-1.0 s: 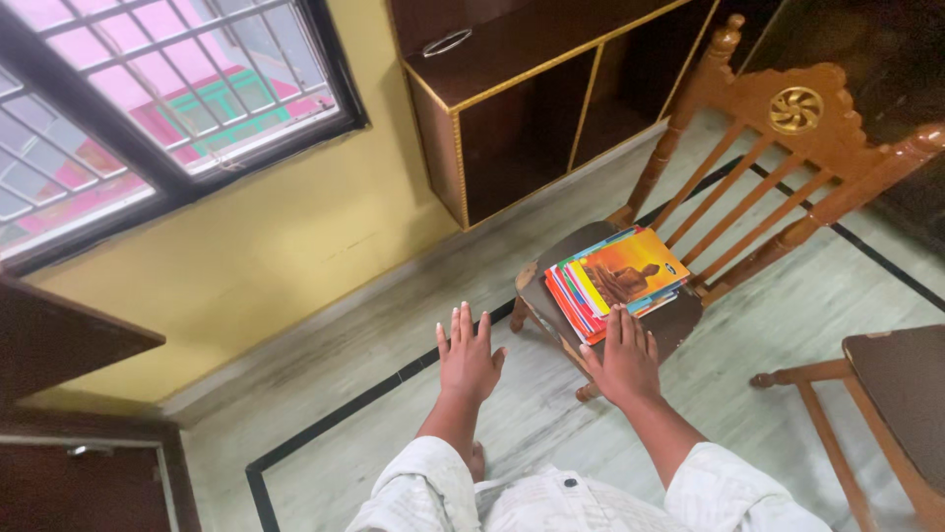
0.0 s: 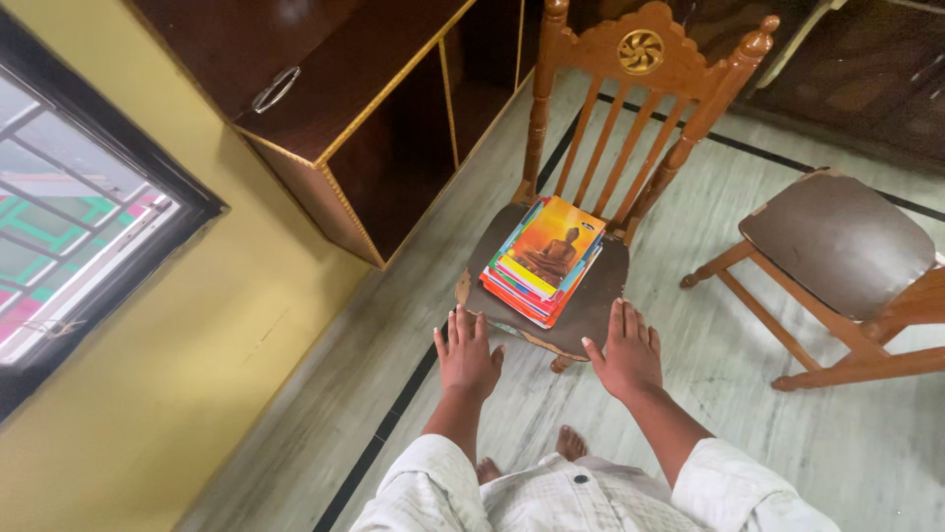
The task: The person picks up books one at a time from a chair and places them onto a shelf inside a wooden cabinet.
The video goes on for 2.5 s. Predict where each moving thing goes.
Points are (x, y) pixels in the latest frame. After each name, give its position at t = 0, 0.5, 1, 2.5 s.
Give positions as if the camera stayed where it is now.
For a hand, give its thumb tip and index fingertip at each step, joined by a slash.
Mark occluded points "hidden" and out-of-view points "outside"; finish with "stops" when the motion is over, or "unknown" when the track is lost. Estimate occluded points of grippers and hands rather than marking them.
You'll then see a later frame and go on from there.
yellow-orange book with Buddha cover: (552, 245) (552, 245) (552, 245) (554, 225)
left hand: (502, 349)/(479, 313) (526, 324)/(504, 290) (533, 293)/(509, 264) (528, 248)/(512, 223)
right hand: (587, 341)/(621, 300) (612, 320)/(645, 281) (617, 305)/(647, 270) (564, 264)/(575, 257)

